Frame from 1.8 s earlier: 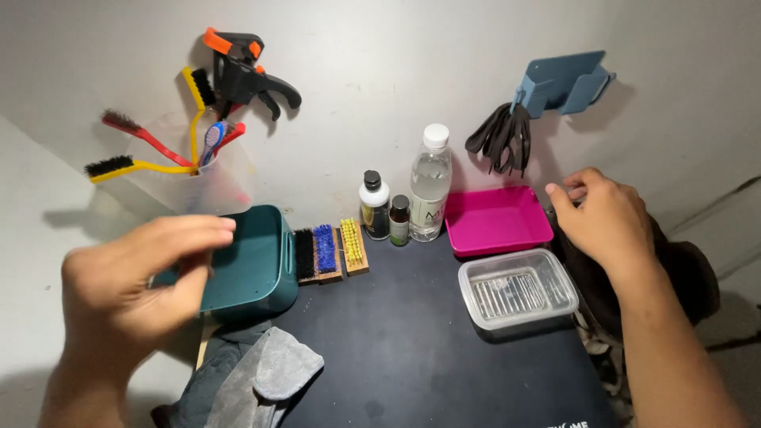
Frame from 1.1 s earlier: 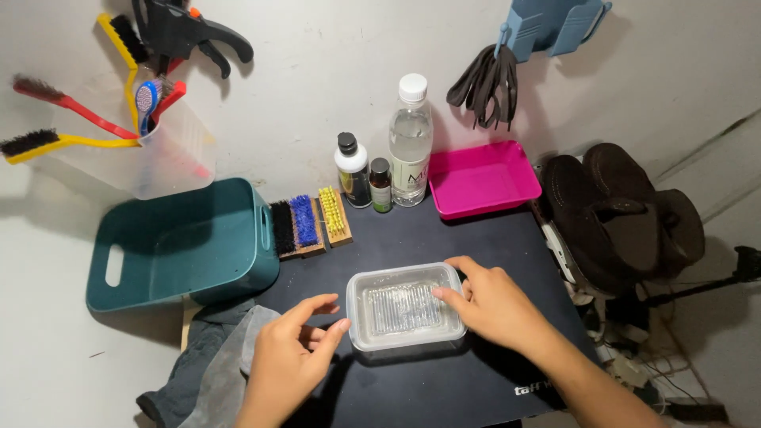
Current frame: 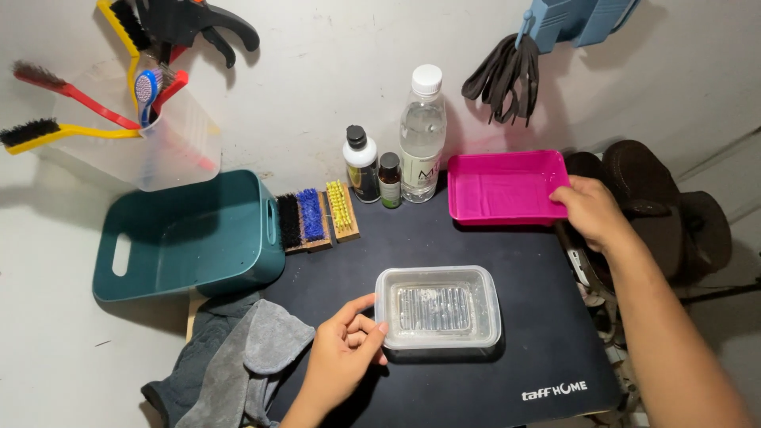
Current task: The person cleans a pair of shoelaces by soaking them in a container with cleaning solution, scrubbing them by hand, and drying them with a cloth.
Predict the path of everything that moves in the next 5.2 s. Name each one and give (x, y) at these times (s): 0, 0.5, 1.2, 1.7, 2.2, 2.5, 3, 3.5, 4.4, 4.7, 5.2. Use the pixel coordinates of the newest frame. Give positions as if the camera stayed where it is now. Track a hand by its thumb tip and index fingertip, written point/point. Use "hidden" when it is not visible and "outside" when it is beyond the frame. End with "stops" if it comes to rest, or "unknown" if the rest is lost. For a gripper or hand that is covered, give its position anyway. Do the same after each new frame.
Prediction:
clear plastic container: (438, 309) (452, 318) (458, 336) (457, 336) (456, 335) (455, 335) (441, 331) (439, 330) (442, 343) stops
pink plastic tub: (508, 187) (531, 221) (538, 253) (541, 256) (516, 229) (508, 202) (491, 176) (507, 191) (523, 260) (516, 259) (514, 257)
left hand: (384, 327)/(380, 299) (396, 335)/(391, 306) (401, 350)/(399, 318) (401, 348)/(399, 318) (400, 349)/(399, 320) (397, 351)/(396, 323) (388, 355)/(386, 330) (389, 353)/(386, 328) (392, 363)/(387, 335) stops
right hand: (556, 196)/(550, 201) (579, 234)/(570, 231) (602, 258)/(599, 274) (605, 259)/(604, 274) (567, 230)/(554, 225) (555, 193)/(545, 202) (530, 176)/(529, 185) (548, 197)/(553, 216) (587, 249)/(573, 251) (582, 247)/(571, 247) (577, 242)/(563, 244)

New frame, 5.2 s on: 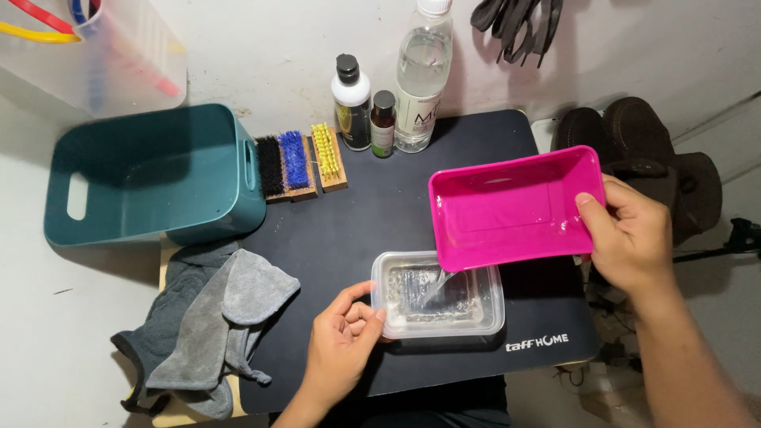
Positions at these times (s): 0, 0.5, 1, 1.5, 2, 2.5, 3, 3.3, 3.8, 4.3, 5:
clear plastic container: (438, 296) (435, 295) (431, 297) (413, 300) (404, 306) (400, 309) (408, 314) stops
pink plastic tub: (516, 209) (512, 155) (495, 122) stops
small brown bottle with green-white label: (383, 124) (383, 124) (383, 124) (383, 124) (383, 124) (379, 148) (357, 307) (377, 297) (373, 294) (382, 296) (364, 291)
left hand: (382, 315)/(379, 288) (378, 316)/(376, 288) (372, 318)/(370, 289) (355, 325)/(350, 298) (344, 339)/(337, 304) (339, 344)/(332, 304) (371, 336)/(327, 285) (370, 324)/(372, 287) (339, 284)/(374, 274) (349, 287)/(379, 272) (325, 289)/(364, 267)
right hand: (585, 194)/(569, 197) (558, 153)/(551, 166) (536, 119)/(559, 142) (551, 98)/(558, 102) (372, 118)/(376, 104) (370, 144)/(378, 135) (359, 316)/(342, 300) (417, 309)/(372, 292) (440, 231)/(417, 216) (462, 239)/(449, 224) (464, 238)/(453, 223)

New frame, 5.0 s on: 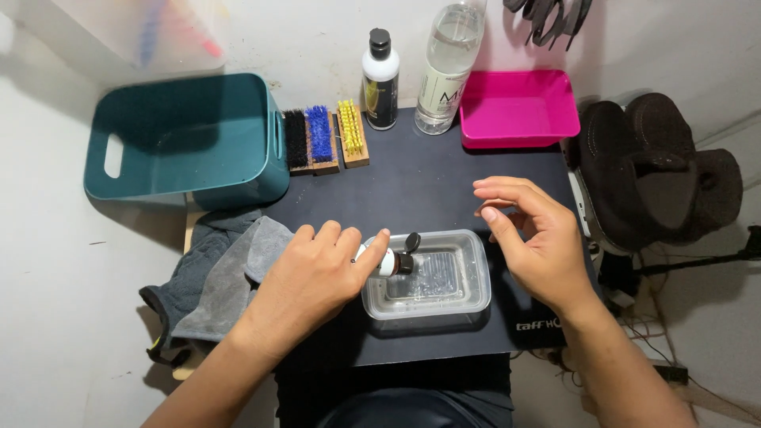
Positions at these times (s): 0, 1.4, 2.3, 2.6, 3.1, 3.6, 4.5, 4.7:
clear plastic container: (427, 277) (427, 277) (427, 277) (427, 277) (427, 277) (427, 277) (407, 280) (406, 278)
small brown bottle with green-white label: (383, 260) (391, 126) (413, 121) stops
dark brown shoelace: (546, 17) outside (535, 124) (477, 196) (558, 95) (449, 242) (391, 270) (399, 273)
dark brown shoelace: (556, 20) outside (523, 140) (472, 202) (461, 215) stops
left hand: (348, 252)/(387, 232) (420, 132)/(392, 110) (420, 148)/(388, 126) (419, 192)/(405, 173) (496, 195)/(513, 149) (431, 243)/(445, 247) (370, 276)/(376, 258) (370, 275)/(374, 260)
right hand: (487, 207)/(477, 193) outside (559, 108)/(558, 131) (514, 186)/(508, 185) (749, 118)/(660, 67) (512, 247)/(498, 256) (409, 277)/(394, 266) (433, 290)/(427, 297)

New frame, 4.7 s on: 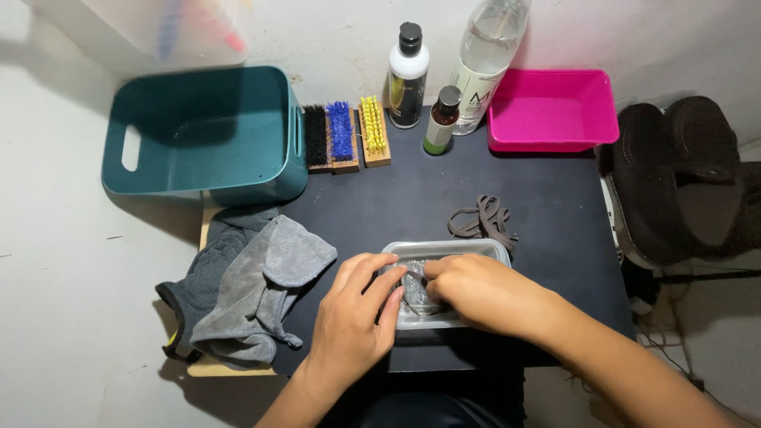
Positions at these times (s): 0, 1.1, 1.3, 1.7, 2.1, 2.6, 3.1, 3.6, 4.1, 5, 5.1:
dark brown shoelace: (421, 278) (424, 285) (420, 292) (417, 294) (431, 292) (428, 286) (417, 286) (412, 290) (408, 298) (449, 271) (448, 269)
left hand: (398, 287)/(402, 271) (391, 290)/(396, 282) (391, 290)/(396, 282) (390, 295)/(395, 289) (386, 293)/(391, 287) (387, 292)/(392, 287) (387, 291)/(392, 286) (388, 291)/(391, 281) (375, 287)/(382, 280) (400, 298)/(455, 271) (427, 280)/(442, 285)
right hand: (458, 300)/(452, 308) (433, 310)/(437, 278) (462, 303)/(425, 307) (414, 309)/(422, 289) (439, 290)/(451, 281) (450, 286)/(424, 278) (420, 303)/(419, 278) (419, 314)/(425, 290) (426, 302)/(394, 286) (459, 274)/(459, 259) (469, 265)/(458, 255)

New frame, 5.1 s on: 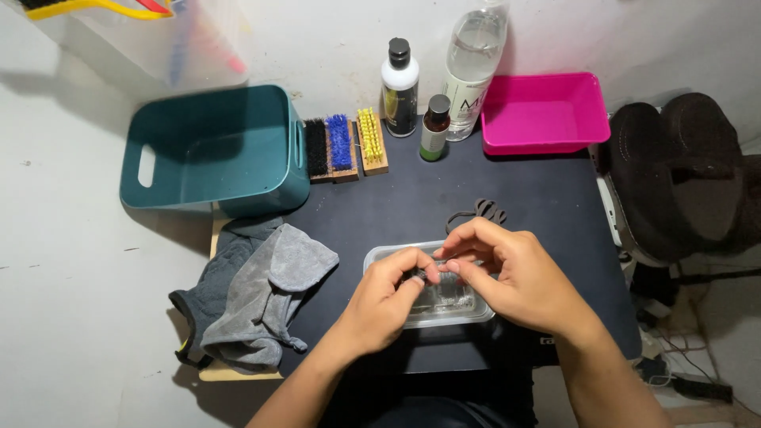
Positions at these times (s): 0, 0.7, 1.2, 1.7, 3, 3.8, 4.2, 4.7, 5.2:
clear plastic container: (435, 289) (435, 289) (435, 289) (422, 286) (411, 284) (412, 282) (398, 293) stops
dark brown shoelace: (438, 269) (453, 248) (455, 265) (419, 285) (415, 289) (420, 295) (413, 271) hidden hidden
left hand: (418, 280)/(433, 284) (454, 233)/(446, 287) (456, 281)/(462, 260) (383, 271)/(398, 268) (379, 270)/(390, 268) (377, 267)/(392, 264) (431, 267)/(439, 252) (436, 267)/(455, 228) (403, 252)/(452, 191)
right hand: (457, 264)/(446, 254) (461, 241)/(457, 238) (472, 238)/(465, 237) (437, 305)/(427, 296) (425, 292)/(420, 296) (427, 300)/(421, 305) (431, 275)/(426, 275) (427, 245)/(418, 240) (432, 231)/(409, 224)

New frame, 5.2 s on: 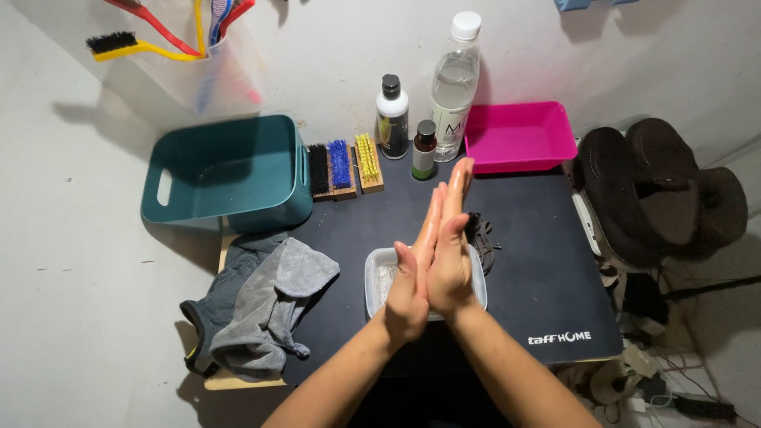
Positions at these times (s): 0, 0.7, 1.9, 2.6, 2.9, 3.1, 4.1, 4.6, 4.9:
clear plastic container: (398, 281) (398, 281) (398, 281) (398, 281) (398, 281) (398, 281) (398, 281) (398, 281) (433, 276)
dark brown shoelace: hidden hidden (420, 253) (424, 266) (426, 271) hidden hidden (418, 242) (400, 247)
left hand: (403, 238)/(442, 192) (441, 218)/(411, 162) (437, 224)/(435, 175) (429, 228)/(450, 182) (414, 220)/(441, 174) (423, 247)/(454, 196) (414, 205)/(427, 152) (410, 204)/(399, 170) (384, 199)/(387, 173)
right hand: (427, 223)/(407, 220) (457, 228)/(412, 228) (426, 245)/(410, 223) (469, 219)/(417, 211) (445, 248)/(434, 206) (474, 193)/(472, 159) (428, 183)/(425, 151) (429, 188)/(421, 160) (461, 250)/(463, 229)

